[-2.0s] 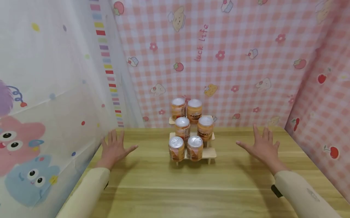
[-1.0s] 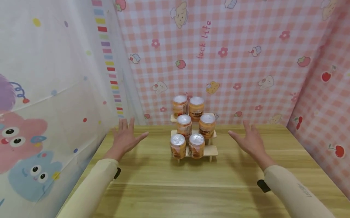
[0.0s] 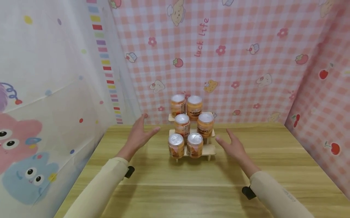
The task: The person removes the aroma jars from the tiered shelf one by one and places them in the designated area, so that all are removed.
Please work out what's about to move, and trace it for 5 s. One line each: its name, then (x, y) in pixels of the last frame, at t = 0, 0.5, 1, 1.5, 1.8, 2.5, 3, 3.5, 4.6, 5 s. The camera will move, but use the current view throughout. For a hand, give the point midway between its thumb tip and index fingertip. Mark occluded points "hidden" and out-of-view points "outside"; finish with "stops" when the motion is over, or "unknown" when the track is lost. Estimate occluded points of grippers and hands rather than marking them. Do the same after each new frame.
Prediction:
orange aroma jar with silver lid: (178, 104) (178, 104) (178, 104) (178, 104) (178, 104) (178, 104) (178, 104) (178, 105) (158, 101) (147, 122)
left hand: (153, 119) (159, 120) (163, 127) (167, 132) (167, 132) (164, 123) (166, 112) (172, 102) (157, 95) (146, 115)
right hand: (219, 131) (213, 142) (211, 148) stops

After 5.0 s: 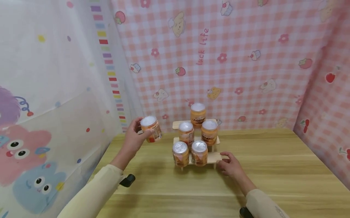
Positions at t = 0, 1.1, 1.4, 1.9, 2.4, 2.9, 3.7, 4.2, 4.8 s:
orange aroma jar with silver lid: (151, 129) (160, 173) (170, 178) (181, 179) stops
left hand: (150, 123) (158, 166) (168, 170) (179, 171) (181, 171) (168, 158) (166, 126) (175, 110) (189, 105)

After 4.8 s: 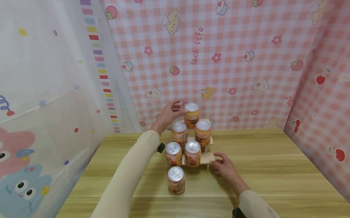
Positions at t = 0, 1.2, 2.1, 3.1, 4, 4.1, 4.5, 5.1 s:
orange aroma jar with silver lid: (192, 114) (187, 106) (152, 108) (148, 157) (157, 176) stops
left hand: (183, 105) (187, 100) (152, 102) (149, 151) (158, 170) (157, 170) (158, 170) (153, 159)

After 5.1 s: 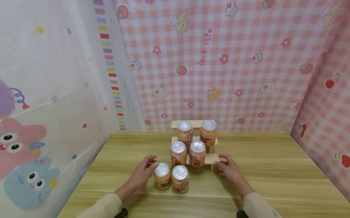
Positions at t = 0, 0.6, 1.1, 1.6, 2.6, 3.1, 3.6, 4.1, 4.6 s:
orange aroma jar with silver lid: (185, 132) (185, 132) (185, 132) (185, 132) (185, 132) (185, 132) (185, 132) (183, 129) (168, 119)
left hand: (158, 157) (158, 149) (160, 138) (166, 126) (179, 121) (185, 125) (185, 126) (182, 122) (167, 113)

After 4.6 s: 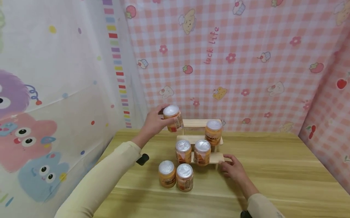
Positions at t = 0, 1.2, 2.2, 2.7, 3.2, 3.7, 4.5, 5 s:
orange aroma jar with silver lid: (173, 118) (146, 159) (148, 172) stops
left hand: (173, 112) (147, 151) (149, 161) (150, 149) (161, 129) (167, 118) (177, 116) (179, 120)
right hand: (219, 156) (218, 156) (218, 156) (218, 157) (218, 157) (218, 157) (228, 147) (223, 126)

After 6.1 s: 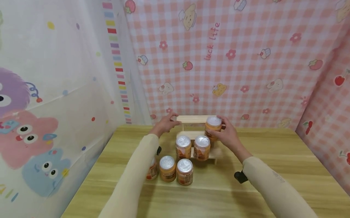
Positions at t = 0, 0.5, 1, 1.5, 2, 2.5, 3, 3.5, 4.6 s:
orange aroma jar with silver lid: (213, 128) (221, 128) (225, 138) (219, 157) (211, 171) (205, 172) stops
right hand: (211, 122) (217, 122) (222, 131) (216, 150) (208, 164) (202, 166) (207, 159) (210, 148) (199, 142)

